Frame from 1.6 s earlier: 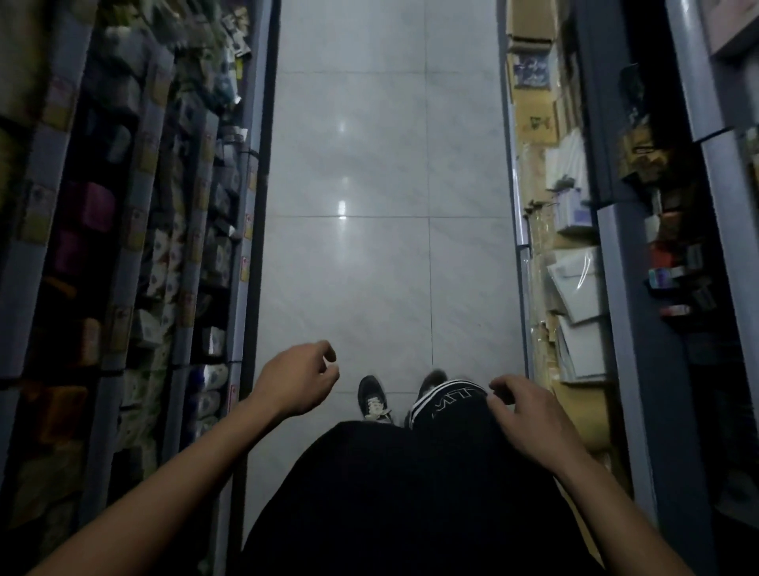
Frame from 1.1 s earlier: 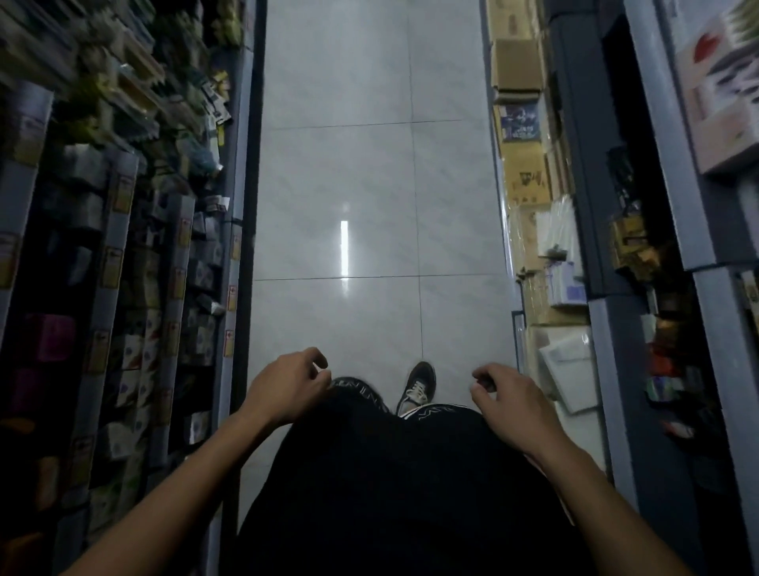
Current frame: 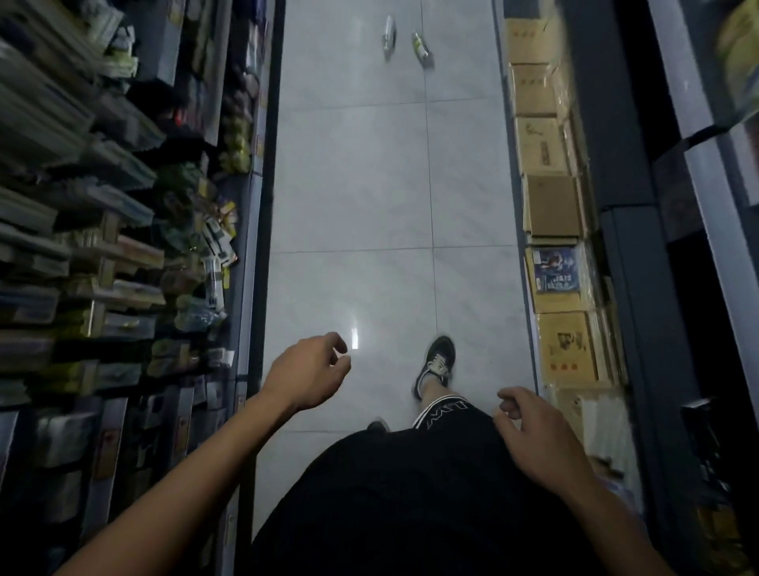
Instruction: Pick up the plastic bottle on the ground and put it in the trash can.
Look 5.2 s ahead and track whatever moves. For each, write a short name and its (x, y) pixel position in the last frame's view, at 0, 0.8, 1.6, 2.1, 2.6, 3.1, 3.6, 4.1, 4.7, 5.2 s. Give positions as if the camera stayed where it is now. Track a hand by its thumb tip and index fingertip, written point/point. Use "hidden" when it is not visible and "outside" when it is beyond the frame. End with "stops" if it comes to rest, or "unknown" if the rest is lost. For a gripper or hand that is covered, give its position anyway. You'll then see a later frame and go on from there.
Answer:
clear bottle with white label: (389, 36) (389, 36) (389, 36) (389, 36) (389, 36) (389, 36) (389, 36) (389, 36) outside outside
clear bottle with green label: (421, 49) (421, 49) (421, 49) (421, 49) (421, 49) (421, 49) (421, 49) (417, 47) outside outside
left hand: (348, 348)/(346, 344) (344, 140)/(344, 150) outside outside outside outside outside (394, 31)/(378, 27) outside outside
right hand: (500, 402)/(499, 387) (467, 89)/(469, 91) outside outside outside outside outside (410, 47)/(424, 42) outside outside

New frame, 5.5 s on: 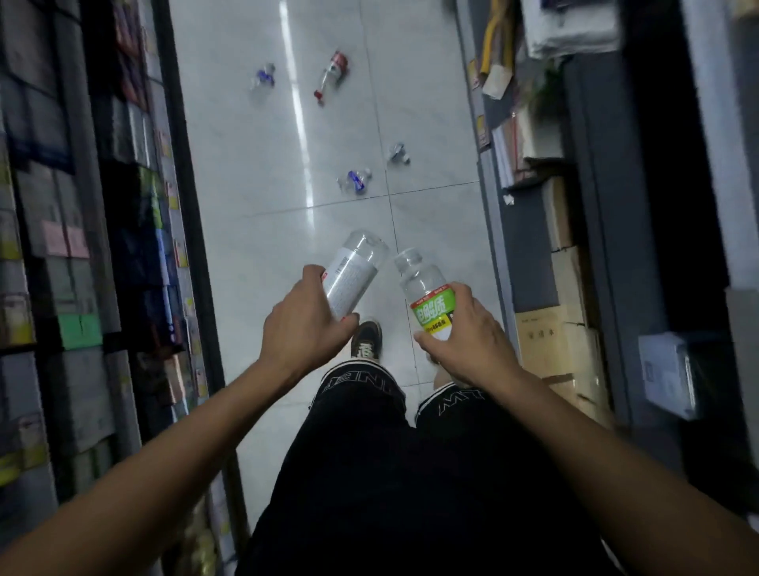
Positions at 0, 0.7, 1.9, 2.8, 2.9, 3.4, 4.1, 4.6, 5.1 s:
clear bottle with white label: (346, 283) (423, 383) outside outside outside outside outside outside outside
clear bottle with green label: (432, 306) (513, 500) outside outside outside outside outside outside outside
left hand: (353, 313)/(321, 273) (413, 417)/(413, 363) outside outside outside outside outside outside outside
right hand: (414, 333)/(446, 288) (479, 520)/(543, 509) outside outside outside outside outside outside outside

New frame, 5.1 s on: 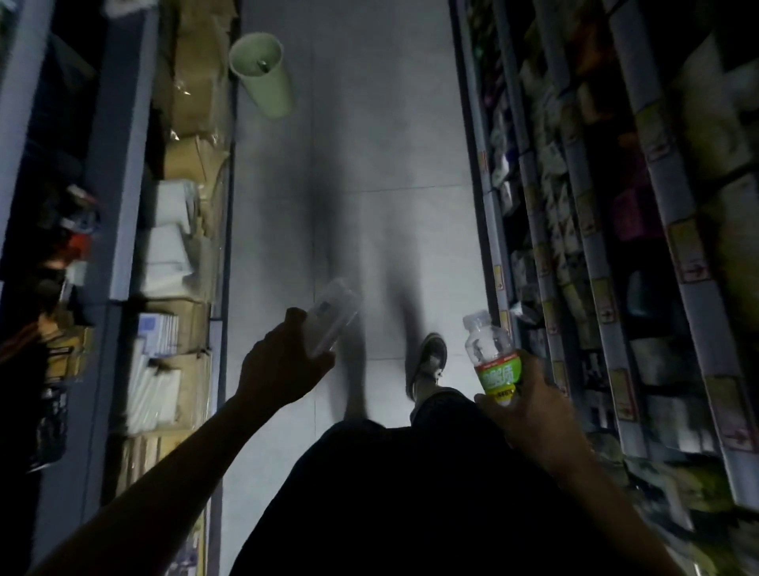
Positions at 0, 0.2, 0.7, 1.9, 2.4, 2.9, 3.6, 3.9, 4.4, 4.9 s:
clear bottle with white label: (325, 323) (338, 292) (312, 210) outside outside outside outside outside (269, 66) (271, 65)
clear bottle with green label: (498, 372) (504, 292) (455, 143) outside outside outside outside outside (263, 58) (258, 67)
left hand: (338, 349)/(307, 318) (359, 308)/(323, 284) (327, 198)/(292, 190) outside outside outside outside outside (254, 39)/(266, 55) outside
right hand: (478, 390)/(510, 349) (489, 298)/(515, 260) (436, 131)/(451, 93) outside outside outside outside outside (247, 22)/(255, 32) outside

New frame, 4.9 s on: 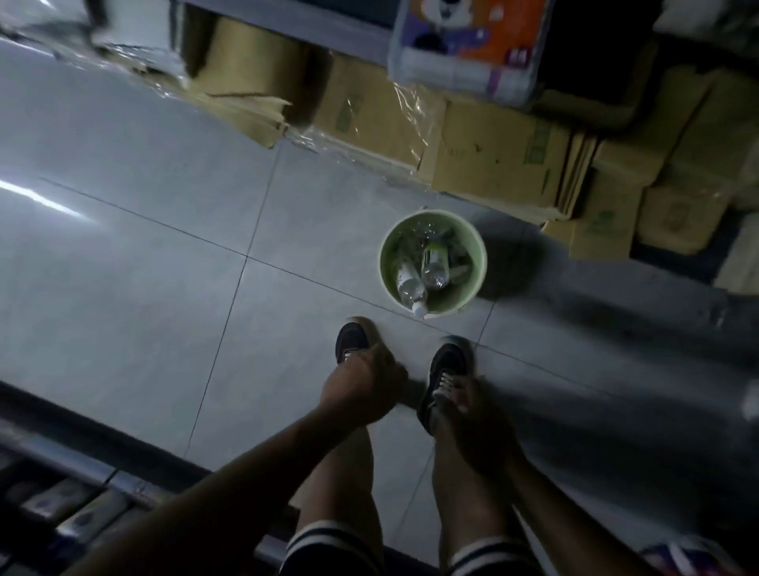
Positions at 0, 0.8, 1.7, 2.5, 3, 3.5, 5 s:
left hand: (398, 367)/(389, 366) outside outside outside outside outside outside
right hand: (440, 398)/(450, 382) outside outside outside outside outside outside

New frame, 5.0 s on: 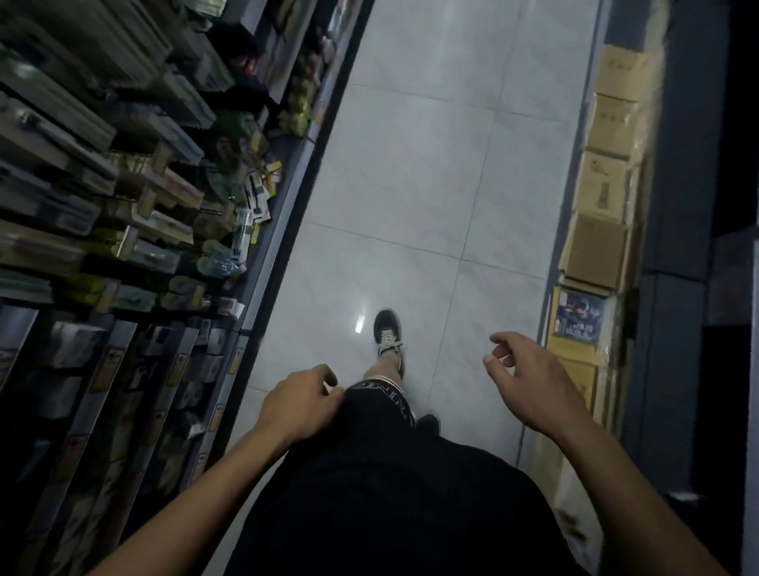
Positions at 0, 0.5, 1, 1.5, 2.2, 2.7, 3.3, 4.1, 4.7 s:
left hand: (342, 384)/(338, 383) (387, 170)/(382, 174) (457, 37)/(449, 50) outside outside outside outside outside outside
right hand: (489, 354)/(491, 338) (506, 205)/(512, 200) (573, 69)/(572, 71) outside outside outside outside outside outside

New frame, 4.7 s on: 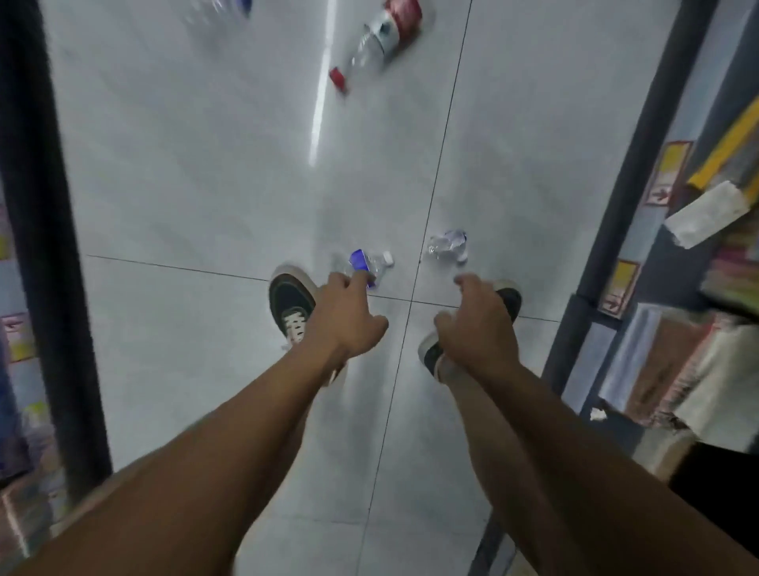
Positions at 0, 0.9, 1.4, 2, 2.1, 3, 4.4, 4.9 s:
crushed bottle with blue label: (361, 265) (349, 289) hidden hidden hidden hidden outside outside
crumpled clear plastic bottle: (448, 247) (458, 293) hidden hidden hidden hidden outside outside
left hand: (380, 316)/(369, 273) (382, 288)/(362, 279) unknown

